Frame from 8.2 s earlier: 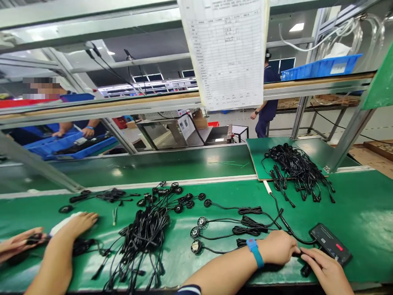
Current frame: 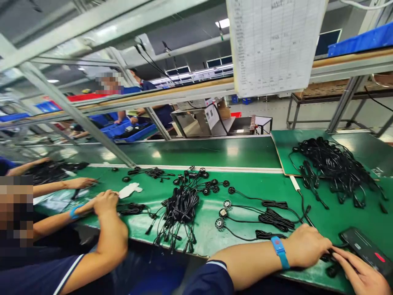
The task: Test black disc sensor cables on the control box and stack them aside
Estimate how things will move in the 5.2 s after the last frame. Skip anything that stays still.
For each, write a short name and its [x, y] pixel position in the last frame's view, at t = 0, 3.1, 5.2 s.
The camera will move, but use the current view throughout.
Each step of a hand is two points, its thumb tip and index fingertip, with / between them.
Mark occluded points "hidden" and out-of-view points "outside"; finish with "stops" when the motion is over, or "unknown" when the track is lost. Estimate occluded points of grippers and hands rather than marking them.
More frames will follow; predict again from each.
left hand: [329, 257]/[325, 252] [228, 202]/[226, 200] [333, 266]/[319, 259]

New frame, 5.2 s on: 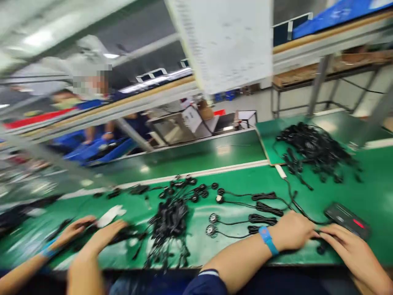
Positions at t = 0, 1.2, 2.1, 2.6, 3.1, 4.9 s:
black disc sensor cable: [268, 209] [260, 209] [268, 209] [271, 208] [266, 212] [275, 210]
left hand: [321, 240]/[309, 236] [307, 217]/[308, 218] [315, 225]/[312, 226] [318, 227]/[314, 224] [229, 197]/[219, 192] [220, 199]/[222, 201]
right hand: [321, 234]/[319, 231] [327, 227]/[320, 225] [328, 234]/[321, 226] unknown

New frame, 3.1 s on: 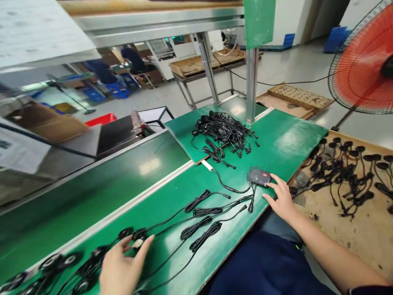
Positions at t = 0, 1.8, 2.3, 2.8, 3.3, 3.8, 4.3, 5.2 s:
black disc sensor cable: [208, 211] [211, 207] [209, 208] [206, 210] [200, 210] [198, 208] [204, 205] [212, 207]
left hand: [150, 235]/[132, 239] [134, 249]/[139, 250] [120, 254]/[127, 255] [119, 256]/[127, 253] [119, 257]/[127, 258] [100, 265]/[112, 258] [135, 224]/[138, 222] [134, 225]/[137, 228]

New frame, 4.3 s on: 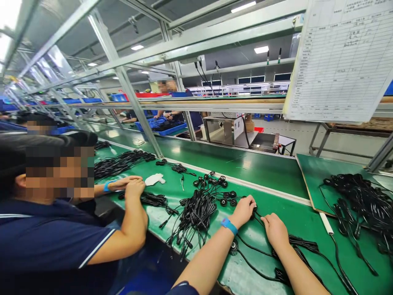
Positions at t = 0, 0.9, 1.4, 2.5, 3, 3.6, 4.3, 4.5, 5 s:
black disc sensor cable: [304, 243] [304, 243] [304, 243] [304, 243] [306, 249] [311, 262] [304, 257] [306, 257] [309, 259]
black disc sensor cable: [297, 253] [308, 268] [294, 263] [340, 273] [347, 289] stops
left hand: [254, 203]/[255, 204] [253, 203]/[252, 207] [254, 206]/[249, 207] outside outside outside outside outside [306, 257]/[303, 240]
right hand: [263, 217]/[265, 223] outside outside outside outside outside outside outside outside

